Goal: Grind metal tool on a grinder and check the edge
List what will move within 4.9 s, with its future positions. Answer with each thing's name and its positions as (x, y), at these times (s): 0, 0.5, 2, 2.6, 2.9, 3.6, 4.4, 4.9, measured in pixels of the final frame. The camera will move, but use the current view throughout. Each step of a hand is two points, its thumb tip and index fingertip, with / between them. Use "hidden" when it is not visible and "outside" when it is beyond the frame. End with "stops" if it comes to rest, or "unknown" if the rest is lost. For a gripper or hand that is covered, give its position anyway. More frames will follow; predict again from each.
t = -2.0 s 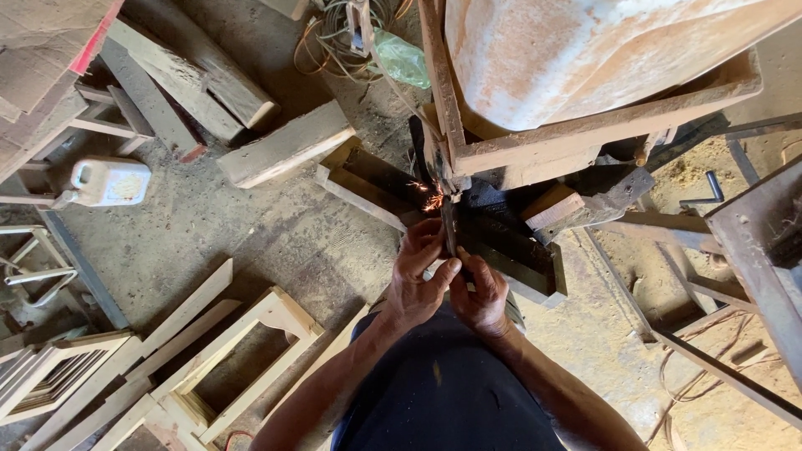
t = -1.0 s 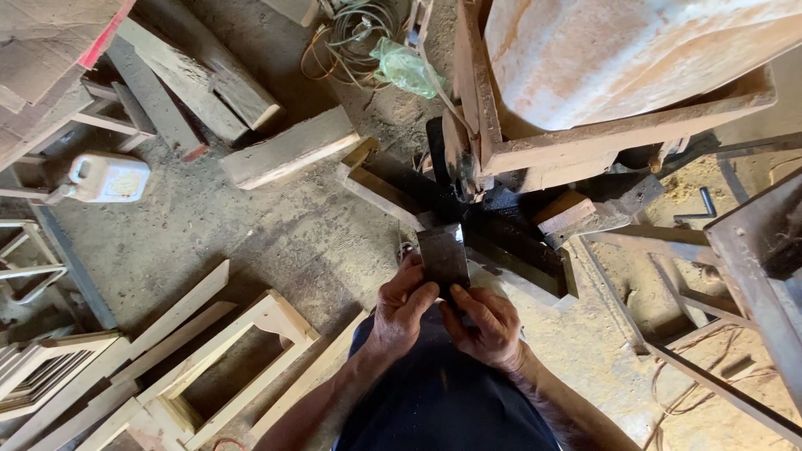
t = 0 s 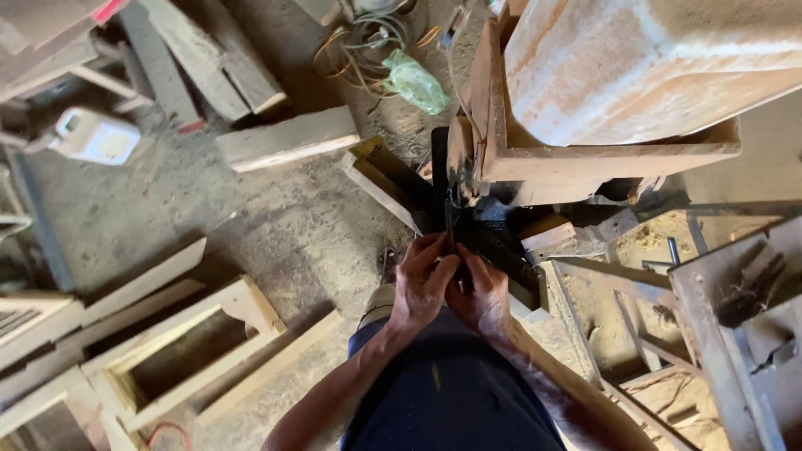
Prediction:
left hand: (450, 253)/(450, 230) (460, 246)/(447, 222) stops
right hand: (449, 267)/(453, 241) (457, 258)/(461, 235) stops

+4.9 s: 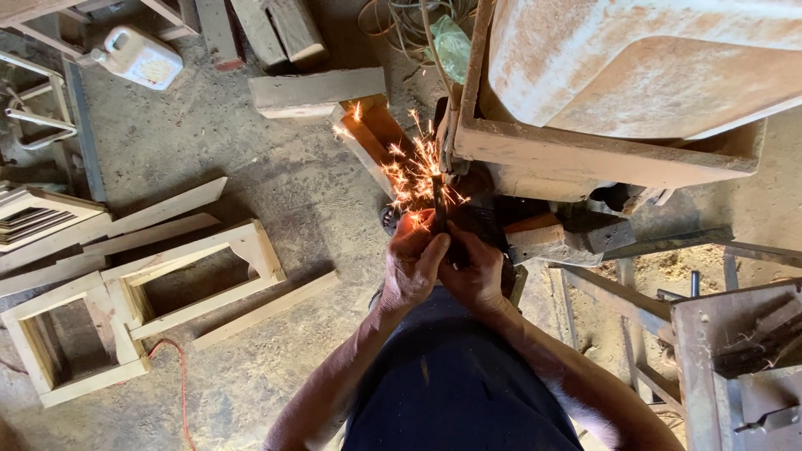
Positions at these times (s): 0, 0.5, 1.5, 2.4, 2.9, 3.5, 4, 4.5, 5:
flat dark metal blade: (440, 208) (441, 212) (439, 211) (419, 270) (425, 271) (449, 251) (479, 252) (487, 240) (480, 237)
left hand: (447, 236)/(450, 226) (449, 238)/(447, 217) (447, 238)/(448, 222) (401, 294)/(384, 317) (403, 293)/(403, 317) (437, 267)/(454, 256) (461, 269)/(473, 245) (468, 253)/(465, 266) (465, 254)/(465, 251)
right hand: (443, 246)/(448, 230) (444, 243)/(446, 229) (442, 250)/(447, 234) (418, 328)/(434, 327) (434, 292)/(446, 296) (440, 272)/(447, 280) (464, 264)/(465, 265) (464, 248)/(485, 244) (468, 249)/(490, 237)

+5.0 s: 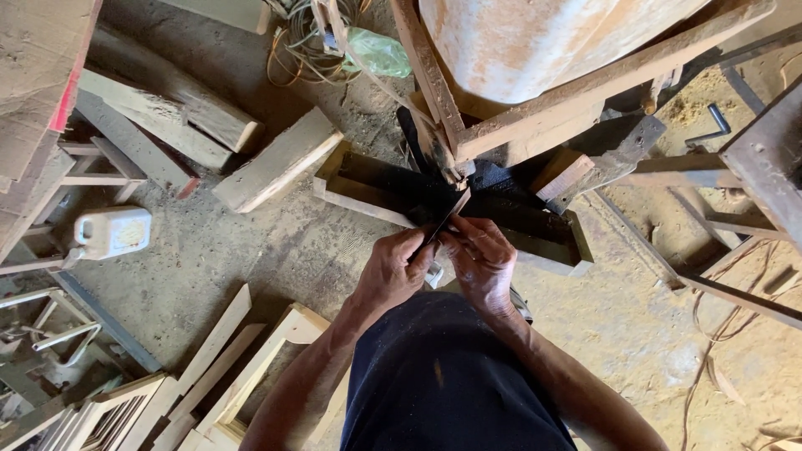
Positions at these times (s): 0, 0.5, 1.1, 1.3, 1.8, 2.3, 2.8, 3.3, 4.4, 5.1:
flat dark metal blade: (445, 219) (451, 220) (455, 221) (447, 236) (438, 264) (431, 254) (421, 225) (413, 216) (412, 226) (411, 215)
left hand: (440, 242)/(441, 239) (446, 243)/(447, 235) (449, 238)/(449, 235) (429, 262)/(435, 258) (417, 295)/(415, 273) (427, 285)/(428, 265) (422, 253)/(409, 228) (435, 238)/(408, 218) (421, 232)/(405, 215) (429, 230)/(406, 213)
right hand: (441, 236)/(453, 214) (445, 235)/(457, 216) (447, 231)/(460, 218) (446, 252)/(448, 242) (444, 281)/(436, 267) (435, 258)/(427, 269) (412, 249)/(408, 247) (402, 234)/(426, 248) (401, 236)/(407, 238) (398, 230)/(417, 241)

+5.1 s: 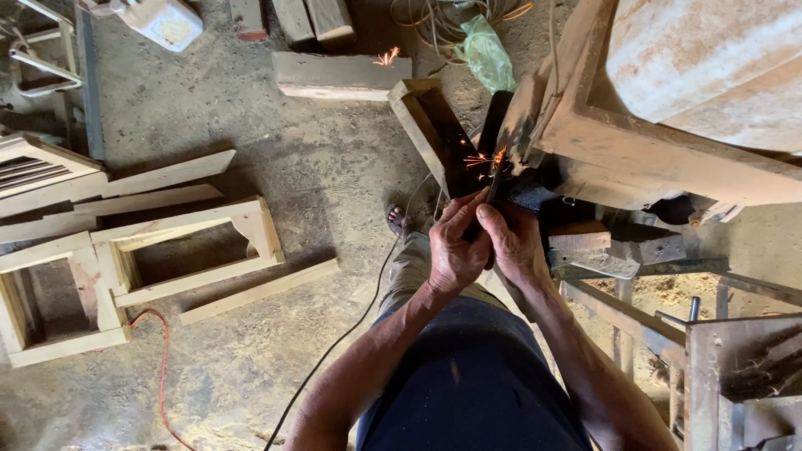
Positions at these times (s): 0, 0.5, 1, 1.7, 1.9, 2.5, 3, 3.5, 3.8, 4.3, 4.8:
right hand: (471, 198)/(476, 219) (471, 202)/(472, 220) (471, 206)/(479, 229) (471, 202)/(472, 213) (470, 205)/(472, 214) (475, 217)/(478, 218) (472, 208)/(473, 211) (472, 203)/(473, 207) (473, 208)/(473, 206) (475, 210)/(475, 207) (469, 218)/(469, 233)

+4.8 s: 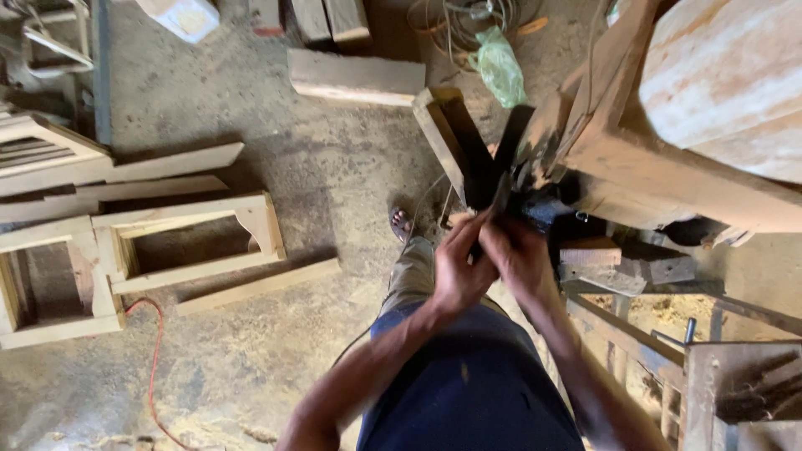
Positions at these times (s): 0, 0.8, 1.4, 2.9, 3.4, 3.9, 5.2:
flat dark metal blade: (496, 205) (455, 283) (466, 277) (503, 220) (509, 217) stops
left hand: (497, 237)/(494, 209) (436, 314)/(445, 311) (455, 315)/(461, 308) (502, 250)/(498, 218) (504, 250)/(502, 219) (502, 249)/(500, 217) (500, 243)/(499, 213)
right hand: (480, 222)/(479, 237) (446, 328)/(462, 333) (470, 308)/(474, 316) (485, 241)/(482, 250) (489, 234)/(486, 241) (493, 229)/(490, 240) (490, 226)/(488, 233)

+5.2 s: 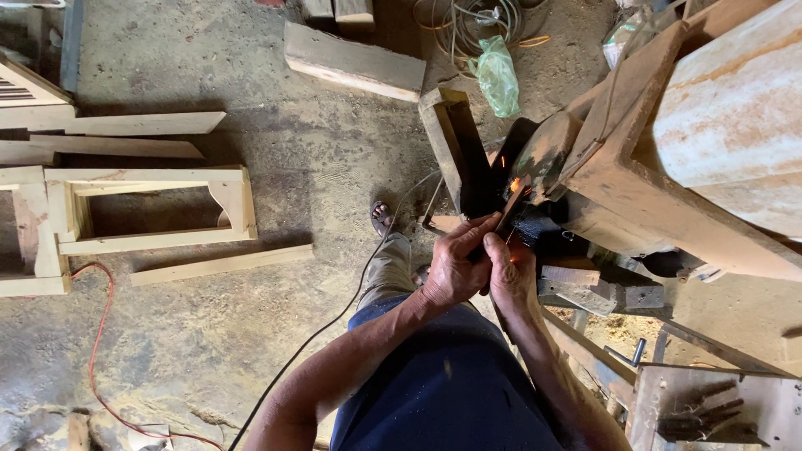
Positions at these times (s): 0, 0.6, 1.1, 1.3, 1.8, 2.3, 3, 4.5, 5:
flat dark metal blade: (505, 218) (504, 220) (506, 220) (506, 217) (506, 213) (508, 213) (476, 257) (477, 273) (516, 235)
left hand: (495, 246)/(499, 216) (496, 247)/(499, 217) (497, 247)/(500, 217) (497, 245)/(501, 216) (495, 242)/(501, 212) (498, 240)/(505, 209) (470, 288)/(472, 269) (470, 306)/(479, 285) (510, 263)/(512, 234)
right hand: (486, 228)/(481, 235) (486, 232)/(481, 237) (489, 232)/(484, 235) (491, 230)/(486, 233) (492, 218)/(484, 236) (494, 218)/(483, 236) (474, 285)/(471, 296) (483, 295)/(473, 313) (495, 251)/(489, 256)

